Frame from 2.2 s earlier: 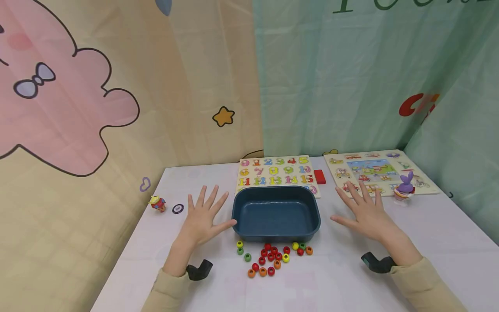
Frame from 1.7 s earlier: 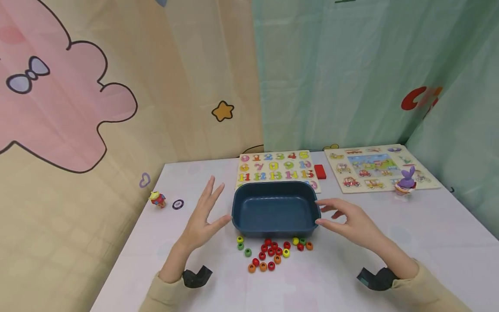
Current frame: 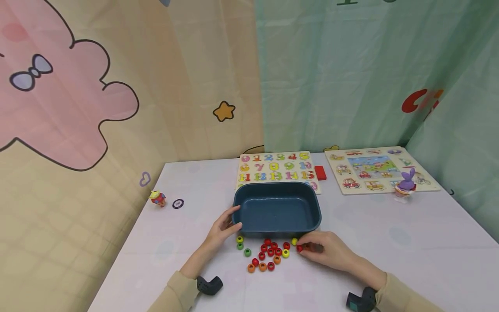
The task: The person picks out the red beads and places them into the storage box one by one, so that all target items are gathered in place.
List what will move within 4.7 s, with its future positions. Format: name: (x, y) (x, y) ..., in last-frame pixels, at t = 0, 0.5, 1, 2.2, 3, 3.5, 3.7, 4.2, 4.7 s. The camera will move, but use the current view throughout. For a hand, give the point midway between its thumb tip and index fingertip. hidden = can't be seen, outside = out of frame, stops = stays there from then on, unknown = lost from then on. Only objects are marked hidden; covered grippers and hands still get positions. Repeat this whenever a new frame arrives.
red bead: (299, 249) (282, 223) (248, 191) (247, 205) stops
right hand: (298, 252) (280, 227) (245, 194) (246, 200) (283, 239) (286, 251) (285, 249) (286, 251) (285, 242)

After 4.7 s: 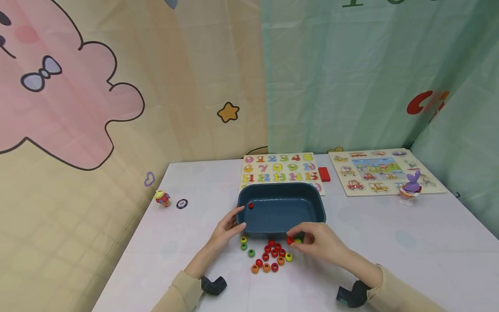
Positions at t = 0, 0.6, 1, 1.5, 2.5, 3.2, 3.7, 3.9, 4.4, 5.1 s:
red bead: (290, 240) (258, 188) (252, 196) (254, 203) stops
red bead: (281, 252) (281, 252) (281, 252) (281, 252) (281, 252) (281, 252) (282, 253) (282, 253) (282, 253) (264, 200)
right hand: (289, 243) (257, 189) (250, 197) (252, 204) (263, 196) (282, 254) (281, 254) (280, 254) (279, 255) (262, 201)

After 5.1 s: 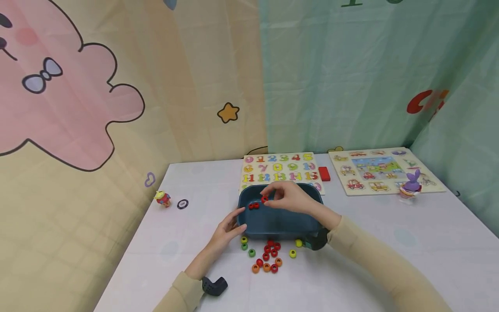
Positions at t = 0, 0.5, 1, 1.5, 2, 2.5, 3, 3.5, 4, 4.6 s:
red bead: (274, 269) (274, 269) (274, 269) (274, 269) (274, 269) (274, 269) (274, 269) (274, 258) (267, 203) (264, 195)
right hand: (262, 201) (257, 200) (259, 206) (260, 194) (272, 226) (271, 269) (269, 271) (270, 261) (265, 205) (261, 196)

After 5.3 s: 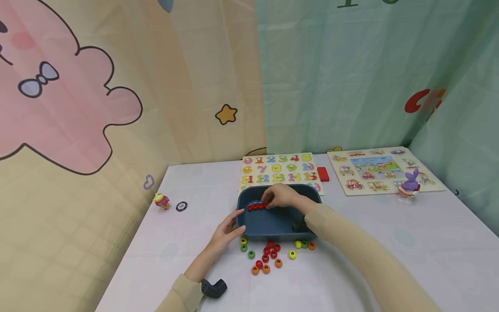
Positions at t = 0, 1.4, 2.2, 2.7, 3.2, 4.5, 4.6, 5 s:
red bead: (277, 248) (277, 250) (277, 253) (275, 213) (264, 194) (273, 205) stops
right hand: (263, 206) (275, 257) (276, 256) (273, 217) (261, 195) (268, 197) (266, 202) (266, 252)

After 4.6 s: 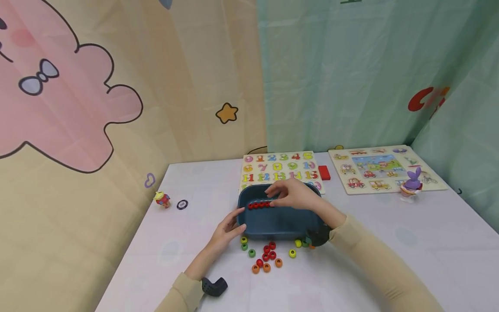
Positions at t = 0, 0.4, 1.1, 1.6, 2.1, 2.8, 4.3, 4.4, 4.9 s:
red bead: (272, 255) (272, 255) (272, 254) (271, 246) (251, 203) (249, 209) stops
right hand: (267, 200) (267, 250) (268, 257) (266, 248) (248, 204) (247, 210) (270, 251) stops

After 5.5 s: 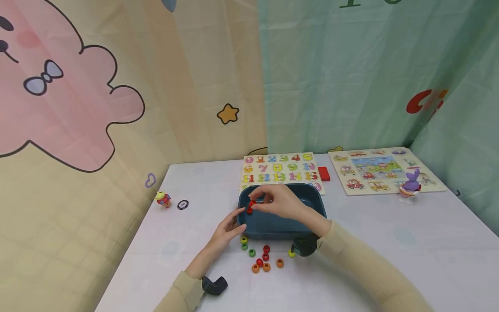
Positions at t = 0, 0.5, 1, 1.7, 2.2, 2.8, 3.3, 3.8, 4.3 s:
red bead: (267, 249) (267, 249) (267, 249) (267, 249) (267, 249) (266, 249) (267, 251) (269, 250) (257, 205)
right hand: (250, 205) (248, 203) (250, 209) (251, 201) (260, 242) (265, 250) (264, 253) (266, 251) (256, 205)

